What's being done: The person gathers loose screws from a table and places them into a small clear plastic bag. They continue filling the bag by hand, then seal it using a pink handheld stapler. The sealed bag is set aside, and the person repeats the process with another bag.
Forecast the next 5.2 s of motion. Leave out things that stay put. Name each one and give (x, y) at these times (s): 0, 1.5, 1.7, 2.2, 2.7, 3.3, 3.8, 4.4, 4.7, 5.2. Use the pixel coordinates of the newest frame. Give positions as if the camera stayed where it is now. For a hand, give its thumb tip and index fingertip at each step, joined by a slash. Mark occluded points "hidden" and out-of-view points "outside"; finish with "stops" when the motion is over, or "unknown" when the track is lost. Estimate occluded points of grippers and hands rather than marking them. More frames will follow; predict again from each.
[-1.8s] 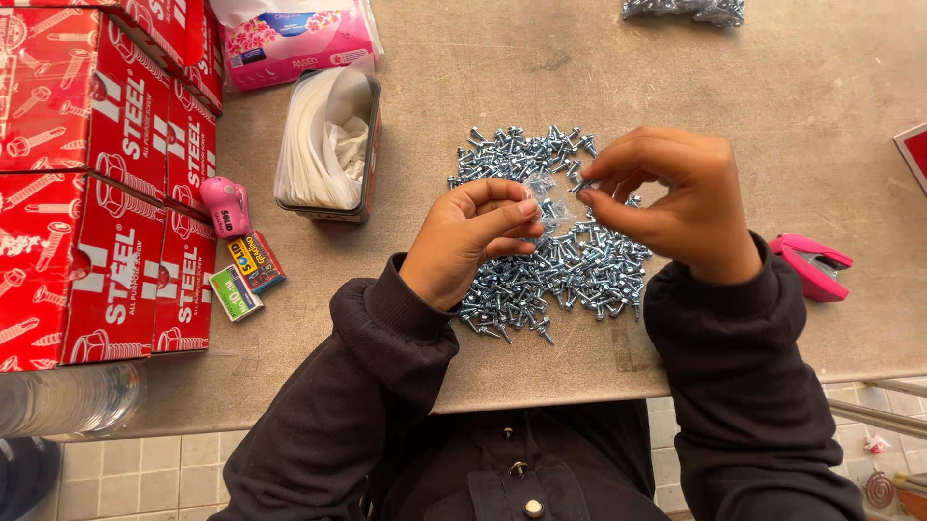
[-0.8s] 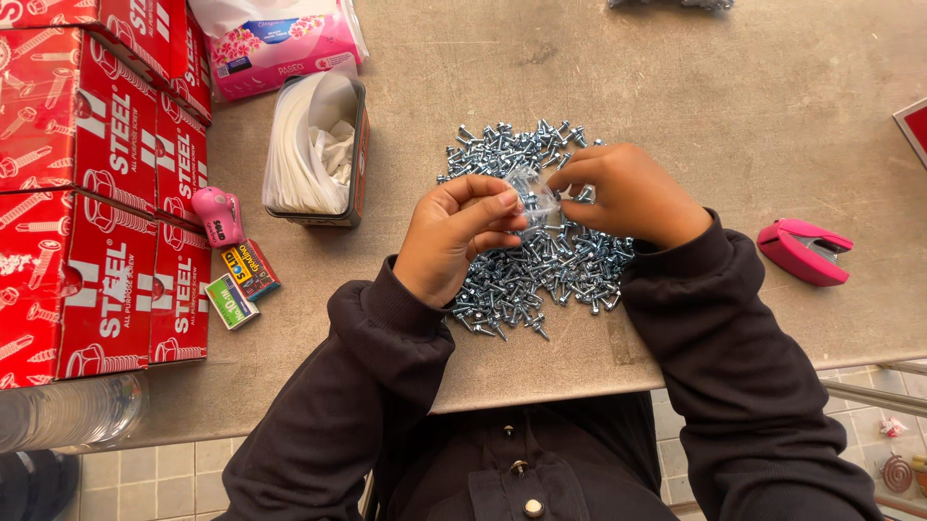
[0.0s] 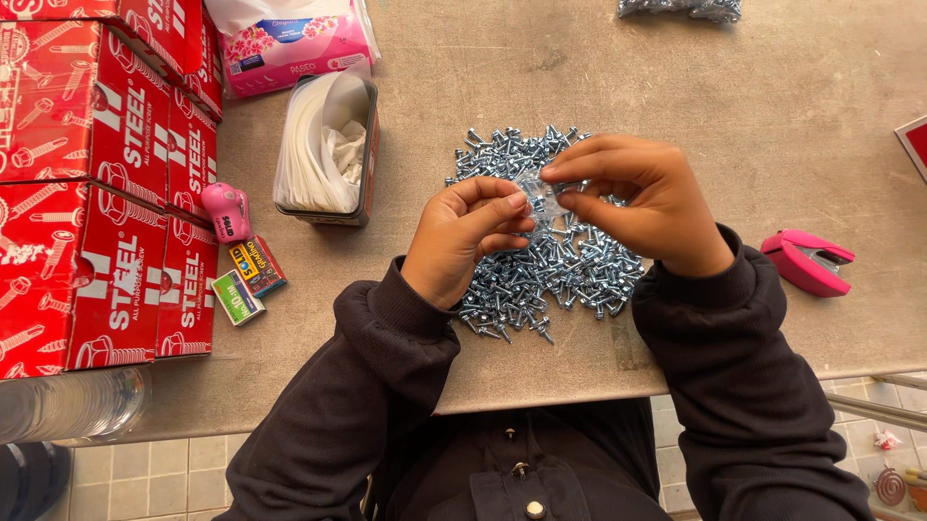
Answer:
right hand: (561, 200)/(552, 173) (566, 195)/(569, 177) (592, 180)/(595, 153) (587, 211)/(577, 204) (592, 208)/(578, 191) (563, 172)/(565, 159) (581, 241)/(570, 210) (593, 207)/(597, 182) (553, 205)/(564, 181) (590, 226)/(580, 210)

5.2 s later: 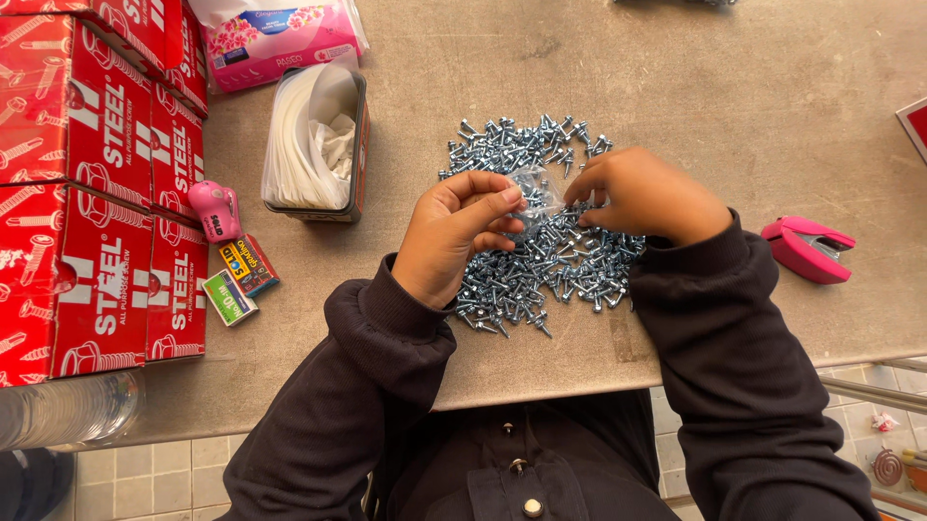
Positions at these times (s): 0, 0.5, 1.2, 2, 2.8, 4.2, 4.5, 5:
right hand: (586, 218)/(575, 202) (601, 209)/(594, 196) (588, 223)/(585, 215) (557, 191)/(553, 181) (590, 201)/(583, 190) (586, 189)/(590, 166) (565, 180)/(570, 155) (569, 234)/(572, 219)

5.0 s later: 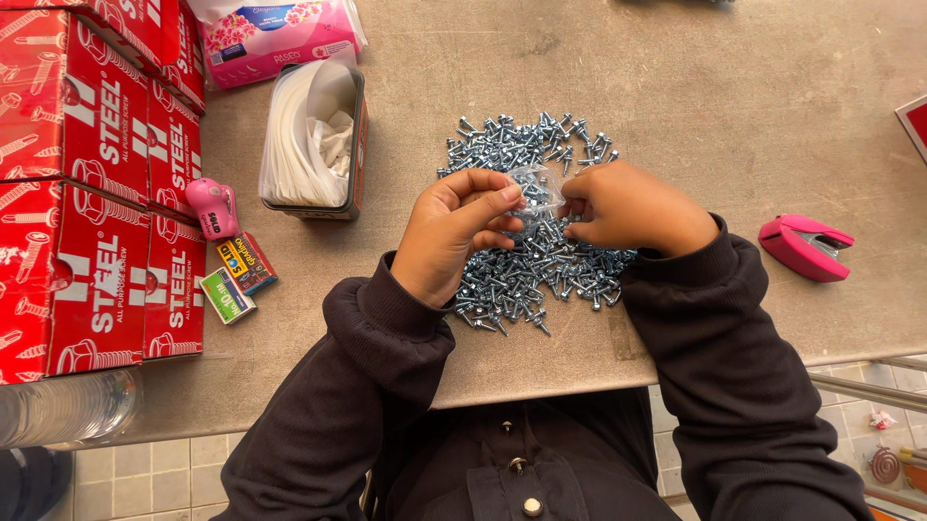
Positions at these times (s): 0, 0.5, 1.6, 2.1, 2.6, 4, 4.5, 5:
right hand: (569, 231)/(572, 216) (571, 230)/(577, 221) (581, 185)/(580, 167) (582, 224)/(571, 195) (575, 224)/(567, 217) (578, 225)/(570, 216) (575, 192)/(570, 174) (566, 218)/(569, 216)

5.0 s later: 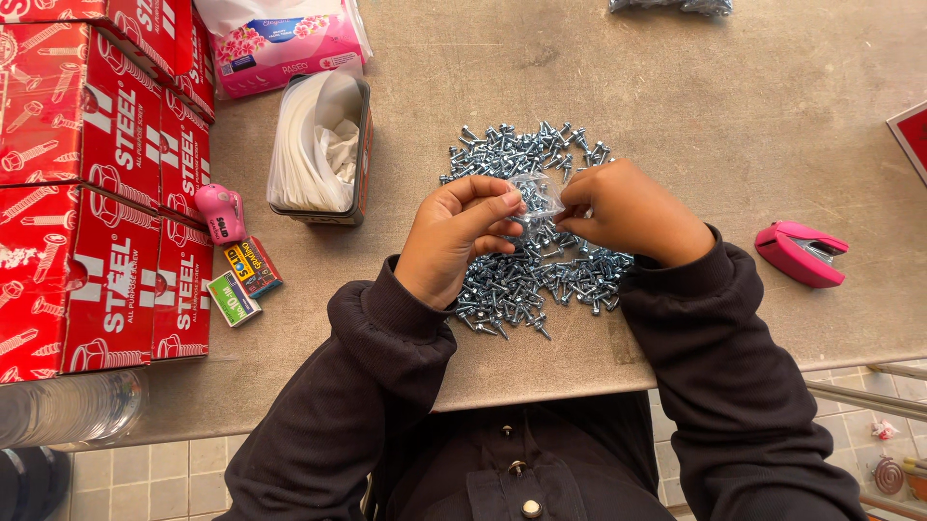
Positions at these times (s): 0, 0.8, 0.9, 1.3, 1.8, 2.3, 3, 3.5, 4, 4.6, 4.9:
small clear plastic bag: (537, 203) (536, 204) (537, 204) (536, 204) (538, 205) (535, 205) (528, 203) (527, 216) (539, 217) (577, 240) (586, 247)
left hand: (516, 194)/(512, 194) (517, 194)/(513, 194) (517, 194)/(513, 194) (516, 194)/(512, 194) (517, 194)/(513, 194) (516, 193)/(513, 193) (522, 198)/(510, 189) (511, 205)/(502, 178) (517, 184)/(529, 195) (541, 237)/(524, 224) (553, 231)/(530, 235)
right hand: (566, 224)/(569, 222) (568, 215)/(565, 207) (575, 212)/(570, 203) (560, 229)/(569, 222) (564, 230)/(572, 219) (586, 202)/(578, 185) (547, 191)/(543, 185) (556, 188)/(555, 182) (589, 213)/(576, 220) (617, 221)/(612, 226) (634, 237)/(630, 241)

